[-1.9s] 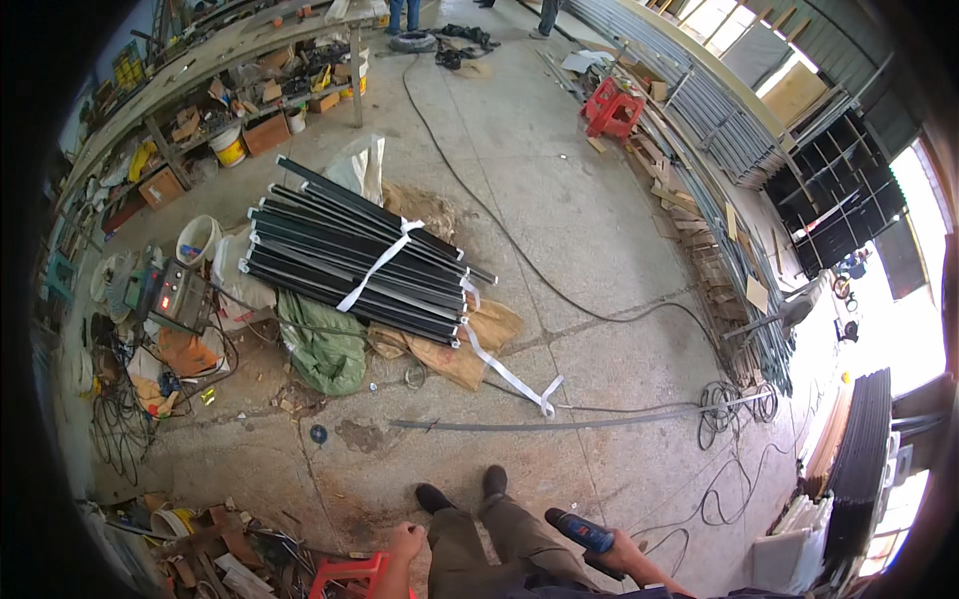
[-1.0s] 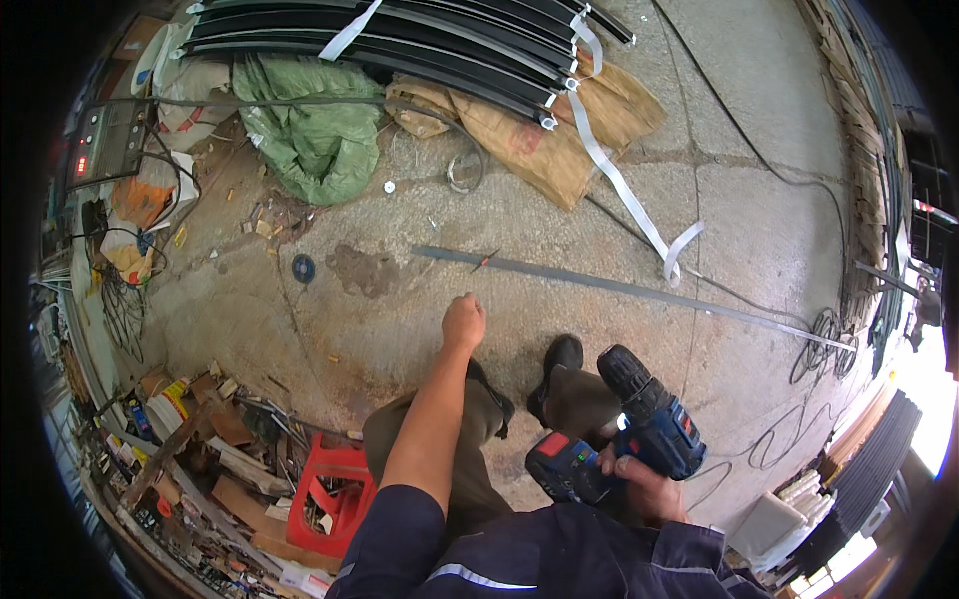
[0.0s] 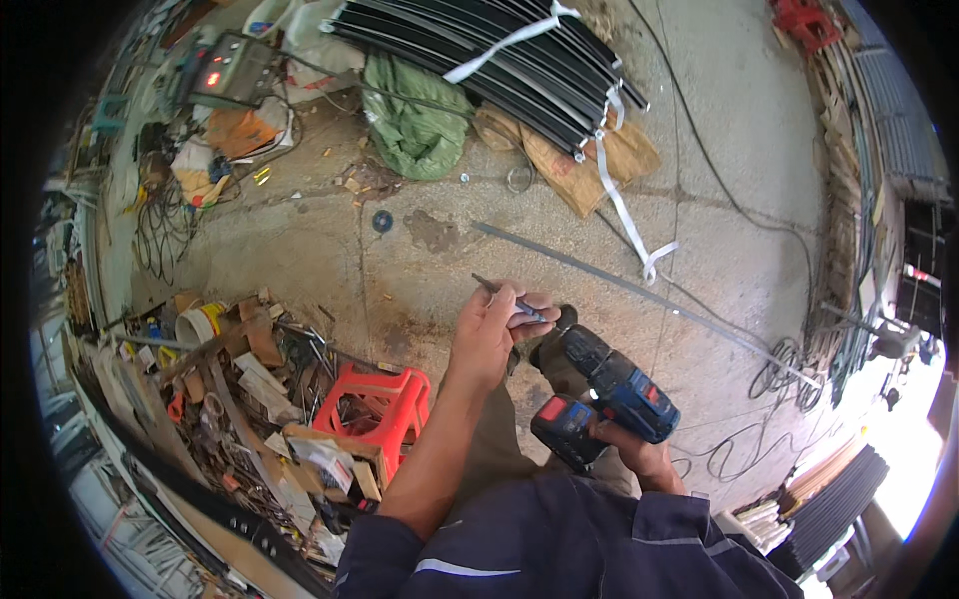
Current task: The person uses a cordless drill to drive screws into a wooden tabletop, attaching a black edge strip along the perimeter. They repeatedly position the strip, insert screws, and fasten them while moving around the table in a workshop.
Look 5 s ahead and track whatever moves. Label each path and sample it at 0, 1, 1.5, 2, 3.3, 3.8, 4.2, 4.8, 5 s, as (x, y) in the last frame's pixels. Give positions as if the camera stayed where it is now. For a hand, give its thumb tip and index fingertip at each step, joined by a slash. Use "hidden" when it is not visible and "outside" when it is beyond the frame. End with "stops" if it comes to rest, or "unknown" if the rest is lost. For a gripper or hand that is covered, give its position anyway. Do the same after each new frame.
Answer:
blue cordless drill: (622, 394) outside outside (451, 579) (512, 527) (530, 531) (533, 523) (469, 516) (471, 529)
screwdriver bit with orange collar: (493, 288) outside outside (352, 591) (427, 522) (443, 529) (440, 524) (336, 524) (363, 532)
flat silver metal bracket: hidden outside outside outside (318, 582) (315, 596) outside (443, 579) (462, 576)
left hand: (505, 288)/(520, 289) outside outside outside outside/(317, 595) outside (398, 597)/(394, 590) (438, 585)/(424, 574) (432, 576)/(429, 559)
right hand: (593, 432)/(599, 404) outside outside (487, 592)/(464, 576) (529, 543)/(515, 527) (543, 550)/(530, 531) (539, 542)/(532, 526) (485, 550)/(457, 496) (490, 556)/(453, 515)

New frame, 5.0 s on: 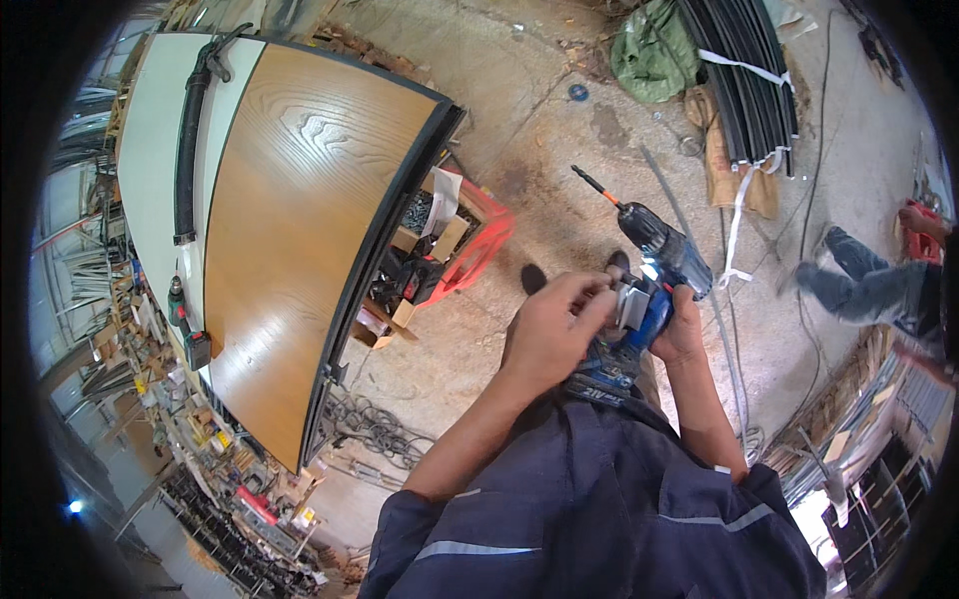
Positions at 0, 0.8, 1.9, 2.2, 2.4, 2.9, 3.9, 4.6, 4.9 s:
blue cordless drill: (668, 262) (685, 298) (748, 151) (756, 39) outside outside hidden hidden hidden
screwdriver bit with orange collar: (596, 187) (632, 233) (689, 64) outside outside outside outside outside outside
flat silver metal bracket: (634, 307) (643, 317) (714, 175) (739, 58) outside outside outside outside hidden
left hand: (600, 294)/(595, 280) (405, 212)/(399, 211) (554, 280)/(556, 281) (644, 163)/(635, 186) (648, 81)/(641, 107) outside outside outside unknown
right hand: (690, 284)/(627, 261) (693, 321)/(646, 292) (771, 178)/(712, 147) (781, 53)/(728, 40) outside unknown

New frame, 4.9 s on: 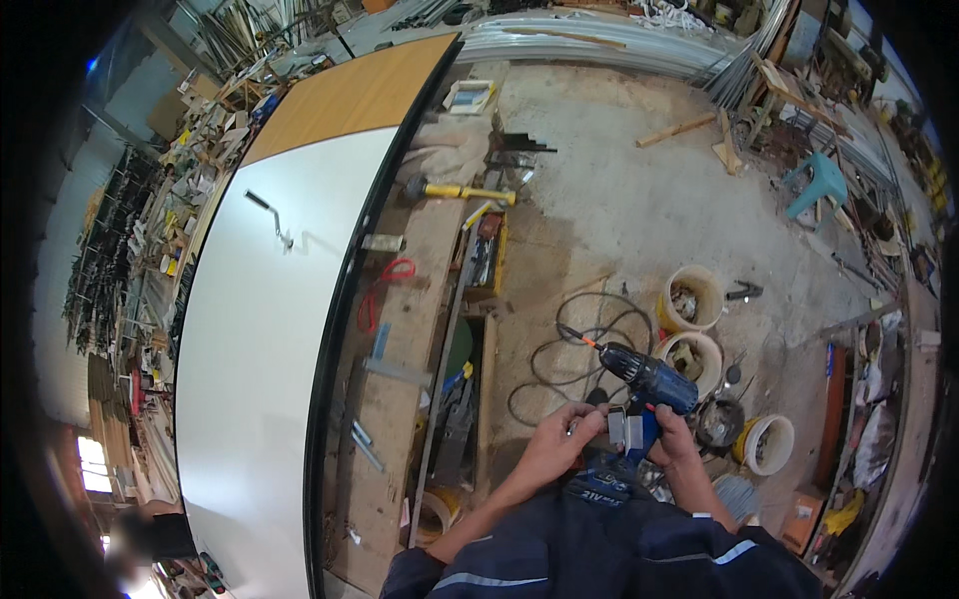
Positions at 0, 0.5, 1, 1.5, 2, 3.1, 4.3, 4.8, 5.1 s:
blue cordless drill: (652, 386) (687, 249) (658, 133) (560, 61) (465, 30) (531, 11) (439, 36) (413, 41) (405, 46)
screwdriver bit with orange collar: (578, 337) (621, 203) (602, 105) (509, 52) (423, 16) (501, 10) (416, 40) (390, 45) (384, 53)
flat silver metal bracket: (631, 431) (664, 256) (640, 135) (564, 72) (460, 52) (414, 52) stops
left hand: (597, 418)/(595, 423) (680, 222)/(665, 239) (632, 98)/(630, 113) (546, 52)/(547, 65) (442, 38)/(442, 47) (410, 83)/(411, 85) (403, 58)/(404, 65) (354, 54)/(354, 59) (313, 75)/(314, 81)
right hand: (662, 407)/(627, 389) (696, 246)/(681, 248) (653, 118)/(644, 123) (557, 49)/(551, 54) (466, 23)/(458, 29) (527, 5)/(525, 10) (442, 31)/(439, 34) (415, 36)/(413, 38) (403, 41)/(402, 44)

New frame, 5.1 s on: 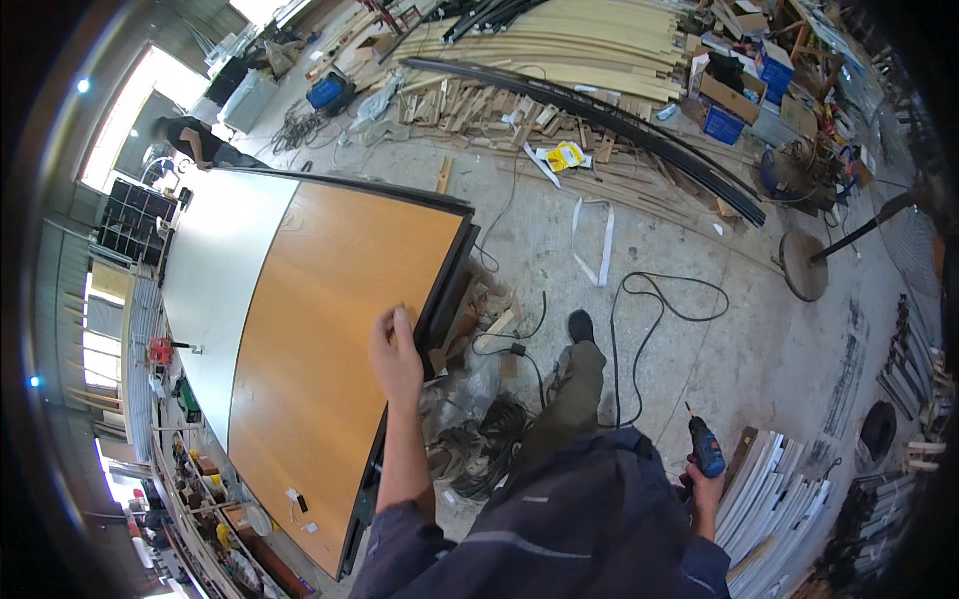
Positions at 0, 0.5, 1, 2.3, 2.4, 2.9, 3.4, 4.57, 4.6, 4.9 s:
blue cordless drill: (706, 451) (734, 342) (688, 189) (273, 160) (261, 188) (266, 224) (287, 214) stops
screwdriver bit with orange collar: (689, 409) (711, 310) (650, 167) (234, 241) (225, 270) (229, 303) (227, 314) hidden hidden hidden
long black edge strip: (337, 181) (337, 181) (337, 181) (337, 181) (337, 181) (337, 181) (314, 193) (349, 207) stops
left hand: (399, 314)/(401, 310) (416, 199)/(409, 210) (411, 227)/(404, 228) (425, 219)/(397, 211) (423, 213)/(398, 206) (425, 217)/(403, 208) (426, 219)/(401, 212) (493, 245)/(502, 262) stops
right hand: (690, 468)/(695, 458) (720, 364)/(725, 356) (689, 210)/(687, 209) (298, 186)/(289, 185) (284, 213)/(279, 212) (304, 234)/(290, 239) (366, 211)/(379, 227) stops

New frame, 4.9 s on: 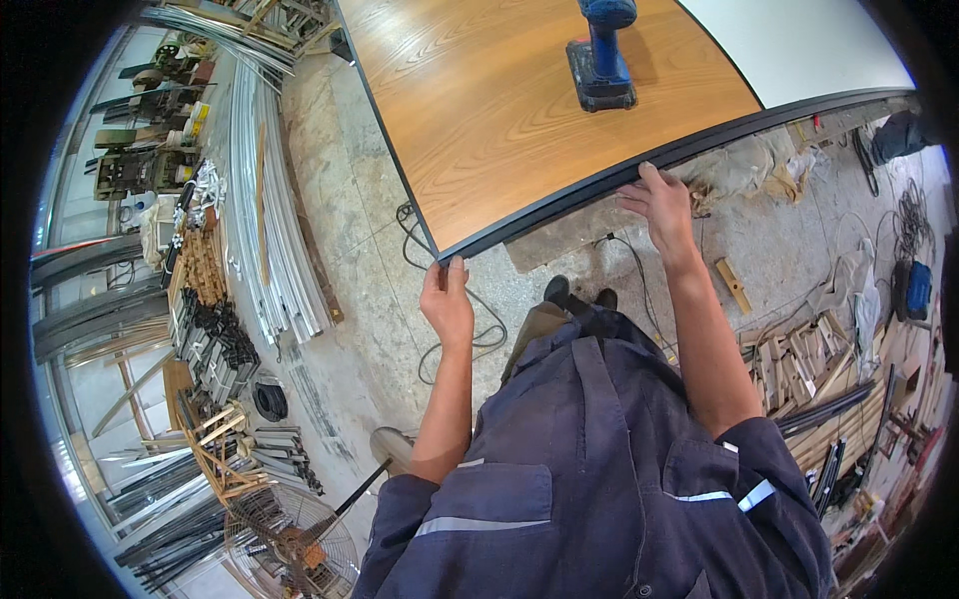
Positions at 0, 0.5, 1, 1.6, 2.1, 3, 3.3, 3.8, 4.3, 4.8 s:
long black edge strip: (677, 153) (678, 155) (682, 153) (691, 150) (688, 152) (687, 155) (685, 153) (676, 152) (659, 161) (683, 146)
left hand: (456, 259)/(454, 259) (459, 261)/(455, 260) (466, 258)/(465, 261) (469, 256)/(458, 258) (464, 260)/(452, 268) (462, 263)/(452, 272) (458, 257)/(443, 260) (453, 261)/(439, 268) (455, 264)/(442, 264) (486, 236)/(483, 193)
right hand: (644, 163)/(636, 172) (647, 164)/(637, 171) (655, 163)/(642, 169) (653, 161)/(642, 177) (652, 167)/(638, 177) (652, 166)/(641, 177) (647, 165)/(635, 172) (639, 162)/(629, 171) (598, 178)/(594, 182) (603, 174)/(614, 180)

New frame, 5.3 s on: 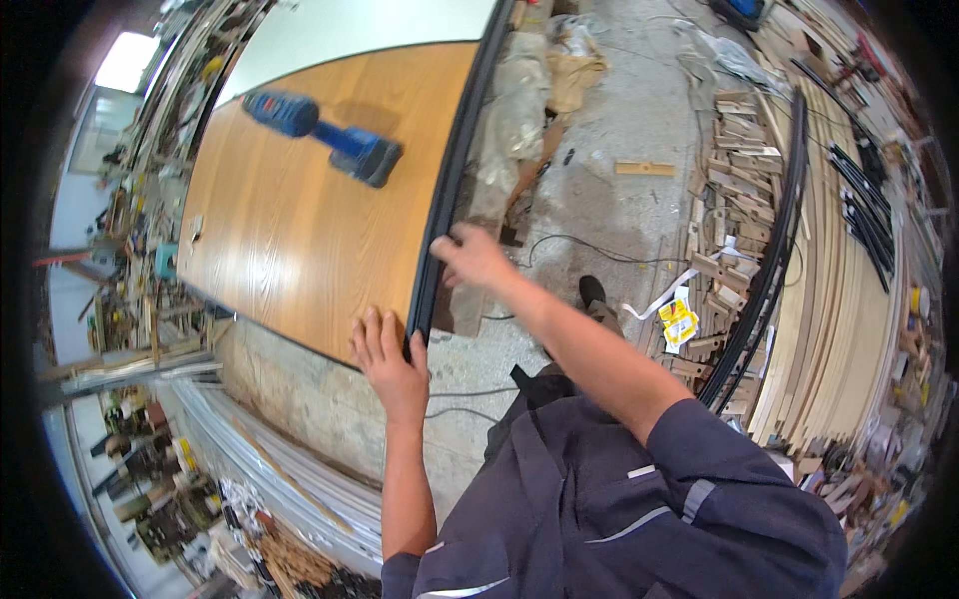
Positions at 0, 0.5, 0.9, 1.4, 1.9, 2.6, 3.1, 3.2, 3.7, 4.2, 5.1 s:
left hand: (412, 334)/(388, 311) (400, 343)/(378, 318) (380, 362)/(354, 332) (380, 374)/(349, 348) (405, 379)/(371, 365) (445, 466)/(412, 468) (443, 439)/(408, 432) (443, 434)/(409, 426) (445, 437)/(407, 429) (439, 433)/(395, 413) (442, 433)/(397, 419)
right hand: (432, 241)/(441, 247) (499, 301)/(493, 294) (660, 339)/(659, 346) (674, 302)/(670, 305) (638, 121)/(633, 121) (515, 39)/(517, 37) (507, 42)/(509, 40) (506, 43)/(508, 40) (506, 41)/(510, 38) (507, 40)/(511, 36) (603, 41)/(604, 40)

